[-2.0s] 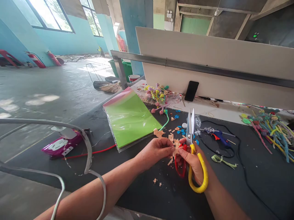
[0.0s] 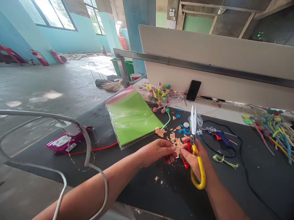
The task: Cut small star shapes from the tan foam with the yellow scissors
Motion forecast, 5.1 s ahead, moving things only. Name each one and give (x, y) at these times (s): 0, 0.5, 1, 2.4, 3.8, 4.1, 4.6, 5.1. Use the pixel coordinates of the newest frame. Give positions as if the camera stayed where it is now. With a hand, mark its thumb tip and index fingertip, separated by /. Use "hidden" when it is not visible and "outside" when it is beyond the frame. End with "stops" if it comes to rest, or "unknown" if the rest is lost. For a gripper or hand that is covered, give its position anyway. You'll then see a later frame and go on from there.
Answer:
left hand: (178, 148)/(176, 157) (179, 150)/(175, 153) (178, 149)/(173, 152) (177, 151)/(176, 151) (180, 152)/(177, 152) (182, 150)/(179, 150) (177, 142)/(178, 146) (180, 146)/(178, 151)
right hand: (180, 148)/(184, 142) (180, 147)/(183, 141) (179, 149)/(183, 142) (177, 153)/(181, 144) (179, 150)/(184, 142) (181, 148)/(186, 142) (184, 147)/(188, 141) (181, 147)/(186, 141)

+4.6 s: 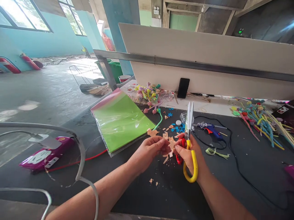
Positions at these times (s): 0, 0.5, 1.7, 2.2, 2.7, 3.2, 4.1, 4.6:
yellow and red scissors: (188, 140) (186, 141) (186, 141) (181, 142) (181, 142) (196, 134) (185, 145) (184, 146)
small tan foam star piece: (172, 144) (172, 144) (171, 146) (162, 139) (158, 137) (149, 128) (149, 130) (150, 134)
left hand: (168, 141)/(169, 145) (171, 145)/(170, 150) (171, 146)/(169, 149) (161, 137)/(159, 139) (156, 135)/(156, 137) (147, 126)/(148, 128) (146, 129)/(147, 131) (152, 136)/(151, 138)
right hand: (175, 145)/(179, 138) (173, 146)/(177, 139) (173, 146)/(177, 140) (173, 144)/(173, 141) (179, 145)/(173, 143) (187, 134)/(188, 130) (172, 146)/(175, 138) unknown

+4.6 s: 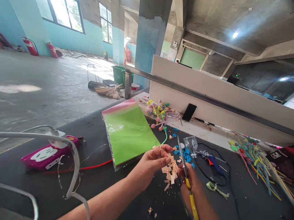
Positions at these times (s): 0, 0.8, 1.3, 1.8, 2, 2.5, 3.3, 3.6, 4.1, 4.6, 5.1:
small tan foam star piece: (170, 157) (173, 167) (177, 170) (178, 172) (179, 171) (179, 171) (179, 172) (179, 174) (175, 166) (173, 165) (178, 174)
left hand: (171, 159)/(170, 162) (173, 168)/(171, 169) (177, 171)/(172, 173) (179, 174)/(175, 175) (174, 161)/(177, 167) (181, 176)/(176, 172) (183, 175)/(178, 176) (181, 175)/(178, 175) (175, 167)/(175, 170) (173, 163)/(170, 167) (178, 173)/(174, 175)

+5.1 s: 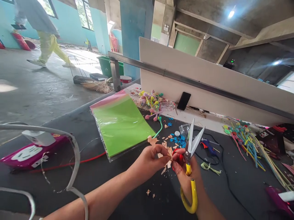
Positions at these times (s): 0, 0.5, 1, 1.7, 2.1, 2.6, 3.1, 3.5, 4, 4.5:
yellow and red scissors: (187, 161) (187, 159) (190, 157) (190, 157) (189, 158) (188, 159) (178, 161) (176, 163) stops
small tan foam star piece: (171, 158) (170, 158) (172, 156) (173, 157) (174, 158) (173, 159) (163, 148) stops
left hand: (171, 157)/(167, 160) (169, 158)/(168, 163) (169, 150)/(170, 156) (173, 160)/(169, 161) (176, 160)/(173, 160) (174, 159)/(169, 161) (164, 147)/(163, 150) (163, 151)/(162, 150) (163, 149)/(163, 149) (164, 148)/(165, 148)
right hand: (173, 162)/(177, 154) (172, 160)/(177, 153) (175, 158)/(180, 153) (176, 159)/(181, 153) (175, 161)/(180, 154) (174, 162)/(179, 155) (177, 163)/(172, 155) (180, 171)/(171, 157) (182, 174)/(171, 158) (179, 171)/(169, 159)

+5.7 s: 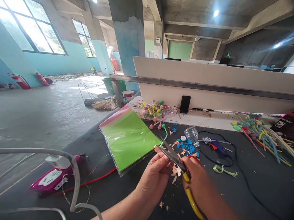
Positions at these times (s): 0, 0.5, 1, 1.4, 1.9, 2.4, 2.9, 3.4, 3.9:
yellow and red scissors: (183, 169) (186, 167) (193, 162) (190, 164) (191, 162) (191, 161) (196, 158) (207, 151) hidden
small tan foam star piece: (169, 156) (172, 156) (180, 164) (179, 164) (180, 163) (180, 162) (178, 164) (168, 136) hidden
left hand: (169, 156)/(170, 154) (170, 155)/(170, 158) (181, 165)/(180, 167) (180, 167)/(178, 170) (181, 167)/(180, 170) (179, 162)/(180, 169) (179, 165)/(176, 168) (171, 136)/(168, 137) (178, 125)/(177, 125)
right hand: (187, 176)/(178, 165) (184, 172)/(179, 165) (181, 165)/(184, 157) (182, 167)/(181, 158) (183, 166)/(182, 156) (182, 167)/(183, 156) (185, 159)/(188, 150) (196, 149)/(200, 145) unknown

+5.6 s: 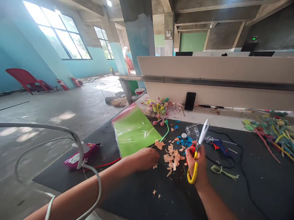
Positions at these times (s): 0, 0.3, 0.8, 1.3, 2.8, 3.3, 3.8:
small tan foam star piece: (155, 166) (155, 165) (173, 129) stops
left hand: (153, 163)/(154, 166) (153, 164)/(154, 165) (174, 128)/(171, 127) (180, 123)/(179, 123) (178, 125)/(176, 125) (177, 129)/(175, 127) (176, 125)/(174, 123)

